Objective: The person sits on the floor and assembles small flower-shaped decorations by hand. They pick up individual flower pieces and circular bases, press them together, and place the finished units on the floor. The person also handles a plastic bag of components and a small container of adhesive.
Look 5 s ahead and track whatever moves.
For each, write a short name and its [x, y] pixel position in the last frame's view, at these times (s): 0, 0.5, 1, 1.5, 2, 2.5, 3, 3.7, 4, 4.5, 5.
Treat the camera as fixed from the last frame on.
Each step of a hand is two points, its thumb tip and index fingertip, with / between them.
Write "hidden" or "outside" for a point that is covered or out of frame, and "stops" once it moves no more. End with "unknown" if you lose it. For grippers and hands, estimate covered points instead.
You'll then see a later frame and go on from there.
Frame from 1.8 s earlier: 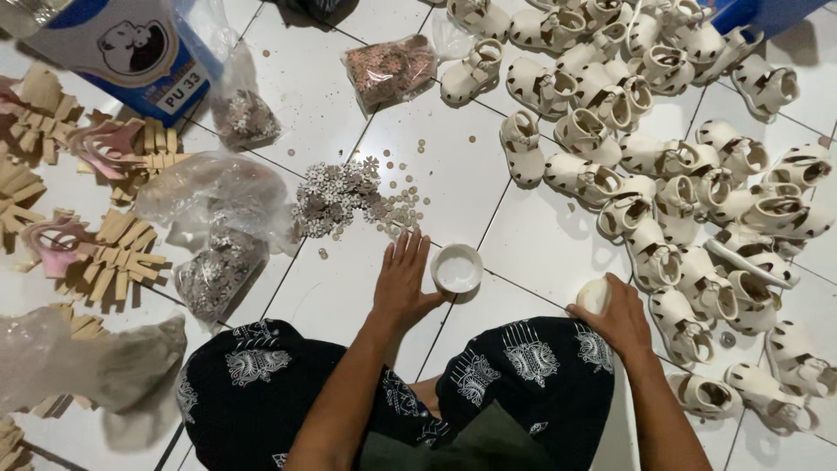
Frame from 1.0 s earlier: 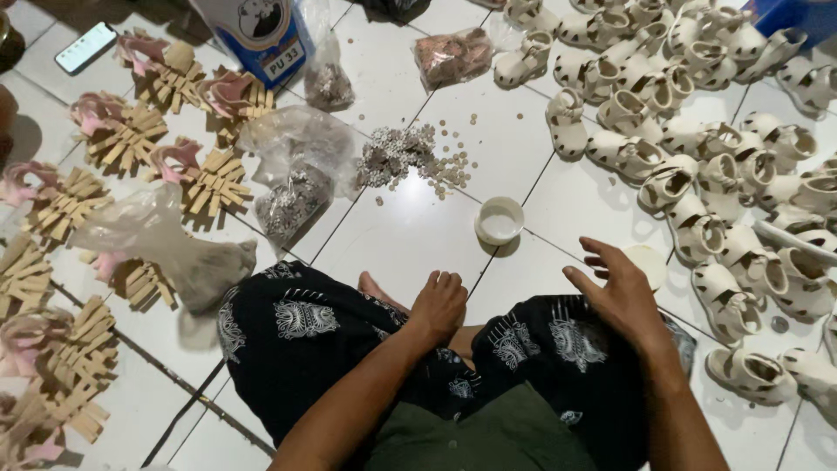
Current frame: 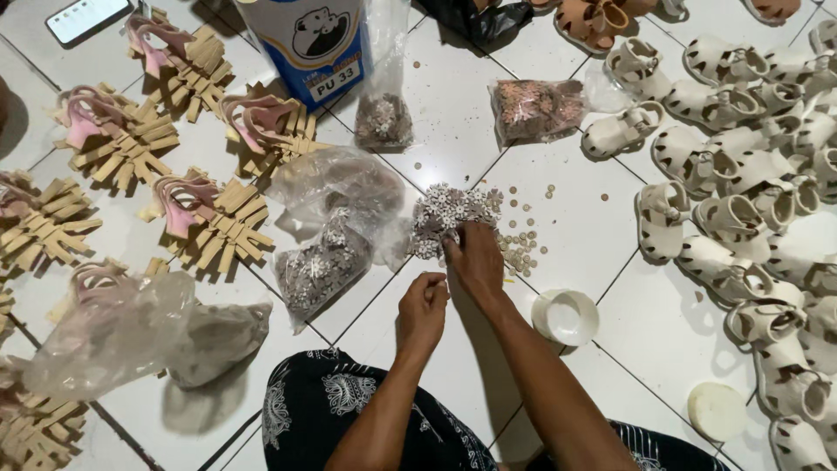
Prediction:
small taupe flower piece: [451, 235] [474, 293] [486, 317] [497, 312] [499, 311] [525, 362] [537, 352] [535, 352] [526, 349] [528, 336] [527, 337]
left hand: [444, 278]/[446, 272] [479, 297]/[474, 287] [488, 311]/[487, 307] [496, 311]/[495, 308] [495, 313]/[497, 309] [517, 365]/[521, 365] [524, 345]/[527, 349] [529, 350]/[529, 351] [515, 339]/[520, 342] stops
right hand: [436, 222]/[450, 211] [478, 285]/[478, 278] [482, 312]/[484, 300] [534, 328]/[559, 301] [549, 348]/[562, 350] [536, 371]/[550, 336] [557, 362]/[576, 331] [544, 357]/[570, 324] [536, 368]/[548, 356] [536, 362]/[539, 341] [535, 362]/[534, 341]

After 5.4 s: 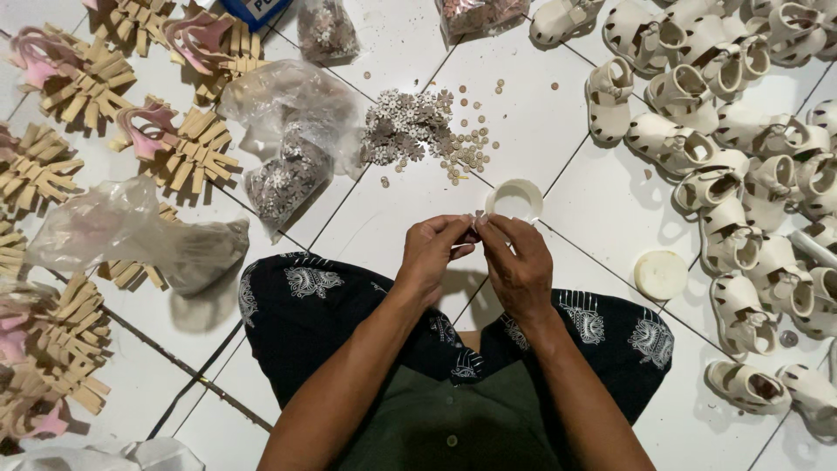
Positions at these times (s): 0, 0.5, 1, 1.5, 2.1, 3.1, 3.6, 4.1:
small taupe flower piece: [476, 218] [469, 224] [407, 228] [403, 232] [429, 227] [470, 240] stops
tiny tan disc: hidden hidden hidden hidden [466, 224] [494, 237] [472, 245] [468, 248]
left hand: [466, 217]/[475, 223] [458, 220]/[466, 228] [396, 225]/[406, 230] [392, 229]/[402, 235] [418, 220]/[427, 226] [455, 236]/[465, 240] [463, 245]/[469, 249] [456, 245]/[463, 250]
right hand: [486, 240]/[479, 218] [482, 247]/[477, 226] [456, 214]/[465, 192] [448, 183]/[459, 157] [467, 222]/[481, 197] [489, 236]/[504, 214] [478, 244]/[491, 220] [481, 242]/[493, 221]

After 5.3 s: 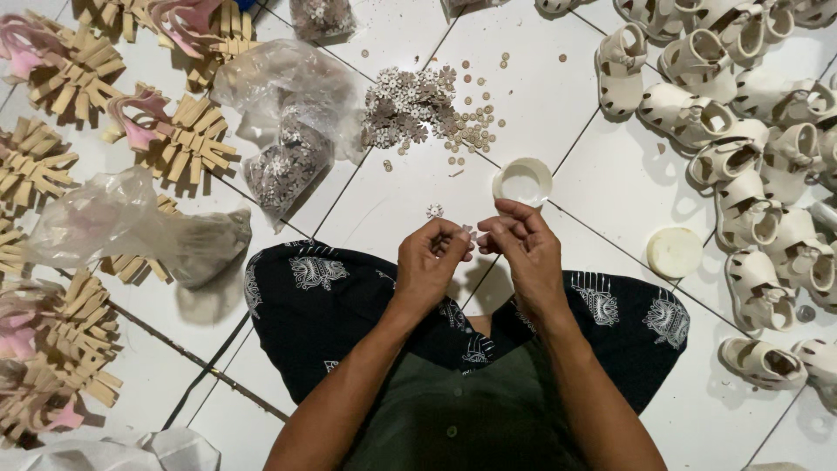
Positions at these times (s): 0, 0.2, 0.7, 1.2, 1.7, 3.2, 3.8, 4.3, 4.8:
small taupe flower piece: [471, 235] [476, 236] [484, 244] [508, 254] [621, 196] stops
small taupe flower piece: hidden hidden hidden hidden hidden [419, 162] [441, 188] [443, 180] [448, 175]
tiny tan disc: hidden hidden [484, 246] [553, 219] [618, 194] hidden hidden hidden hidden
left hand: [468, 235]/[469, 239] [469, 237]/[470, 240] [475, 237]/[483, 247] [507, 249]/[507, 253] [471, 235]/[466, 227] [417, 163]/[415, 156] [436, 178]/[439, 179] [438, 178]/[442, 180] [440, 173]/[447, 180]
right hand: [495, 226]/[497, 204] [492, 231]/[497, 204] [498, 243]/[516, 208] [514, 250]/[534, 213] [637, 183]/[673, 163] [420, 149]/[432, 114] [507, 201]/[526, 180] [519, 213]/[534, 206] [518, 220]/[529, 216]

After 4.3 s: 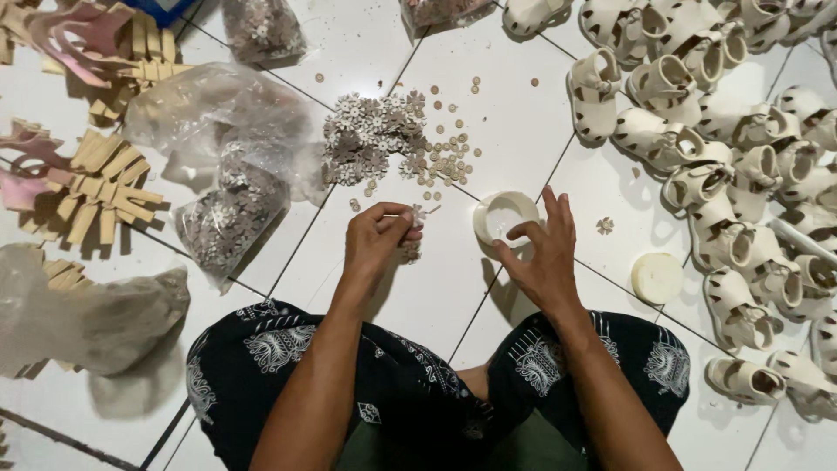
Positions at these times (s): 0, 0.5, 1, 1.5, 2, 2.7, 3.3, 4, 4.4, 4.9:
tiny tan disc: hidden hidden hidden hidden hidden hidden hidden [450, 216] [440, 219] [429, 211]
left hand: [411, 214]/[414, 216] [412, 209]/[419, 216] [418, 214]/[427, 217] [420, 211]/[432, 215] [422, 214]/[434, 217] [413, 214]/[420, 220] [398, 210]/[404, 215] [409, 212]/[416, 217] [413, 208]/[423, 212] [417, 208]/[428, 211]
right hand: [497, 245]/[512, 237] [497, 254]/[508, 248] [441, 247]/[427, 216] [443, 248]/[429, 212] [444, 248]/[430, 216] [477, 249]/[503, 201] [437, 201]/[448, 166] [455, 221]/[470, 189] [444, 219]/[464, 179] [440, 212]/[464, 179]

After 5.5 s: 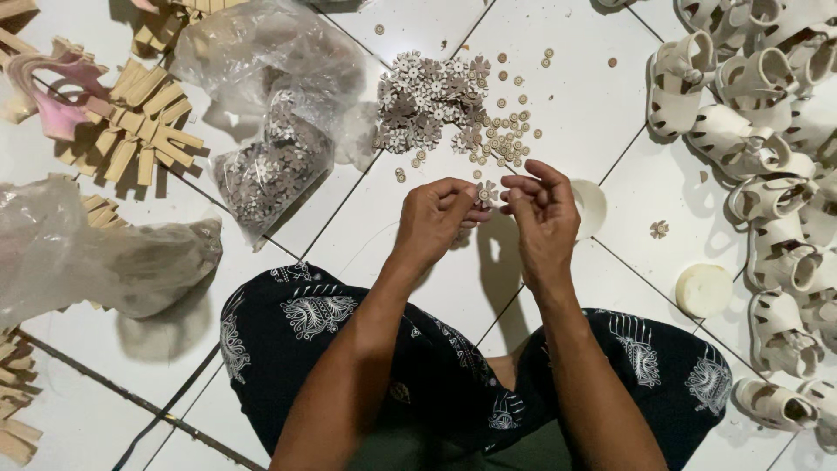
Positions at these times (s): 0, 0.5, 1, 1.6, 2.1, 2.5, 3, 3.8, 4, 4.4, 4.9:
small taupe flower piece: [487, 194] [487, 195] [483, 195] [486, 198] [475, 190] [438, 165] [468, 180] [476, 185] [477, 186] [480, 192] [463, 182]
left hand: [474, 189]/[483, 197] [477, 192]/[483, 198] [476, 195]/[483, 200] [476, 192]/[483, 200] [466, 186]/[473, 190] [425, 162]/[436, 162] [454, 178]/[463, 182] [464, 180]/[472, 184] [468, 183]/[476, 189] [474, 186]/[485, 189] [453, 178]/[460, 181]
right hand: [515, 190]/[527, 166] [496, 196]/[525, 162] [491, 204]/[520, 168] [508, 199]/[530, 171] [506, 205]/[527, 174] [440, 219]/[445, 187] [546, 230]/[571, 211] [555, 240]/[553, 232] [503, 235]/[491, 205] [497, 220]/[485, 188] [510, 217]/[518, 191]

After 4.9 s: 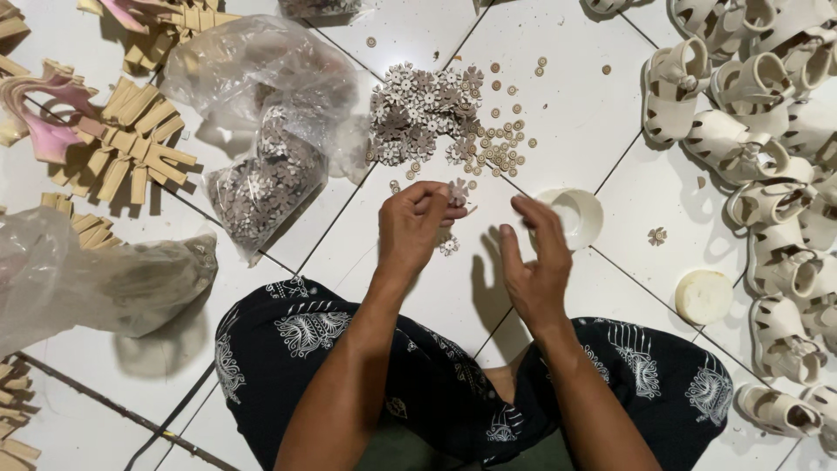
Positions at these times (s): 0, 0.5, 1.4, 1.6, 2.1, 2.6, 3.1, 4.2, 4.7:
small taupe flower piece: [458, 192] [459, 191] [469, 194] [470, 196] [478, 203] [480, 208] [474, 210] [482, 213] [479, 217]
tiny tan disc: hidden hidden [473, 197] [470, 197] [478, 203] [482, 209] [474, 210] [482, 213] hidden
left hand: [447, 189]/[455, 192] [446, 187]/[453, 190] [458, 191]/[469, 194] [460, 192]/[472, 196] [465, 199]/[476, 205] [474, 211]/[476, 206] [469, 207]/[472, 206] [470, 207]/[474, 209] [478, 218]/[477, 219]
right hand: [506, 228]/[513, 201] [476, 157]/[482, 124] [483, 200]/[508, 167] [484, 198]/[508, 165] [502, 193]/[507, 169] [495, 204]/[505, 174] [485, 208]/[503, 173] [497, 217]/[520, 174] [492, 227]/[516, 180]

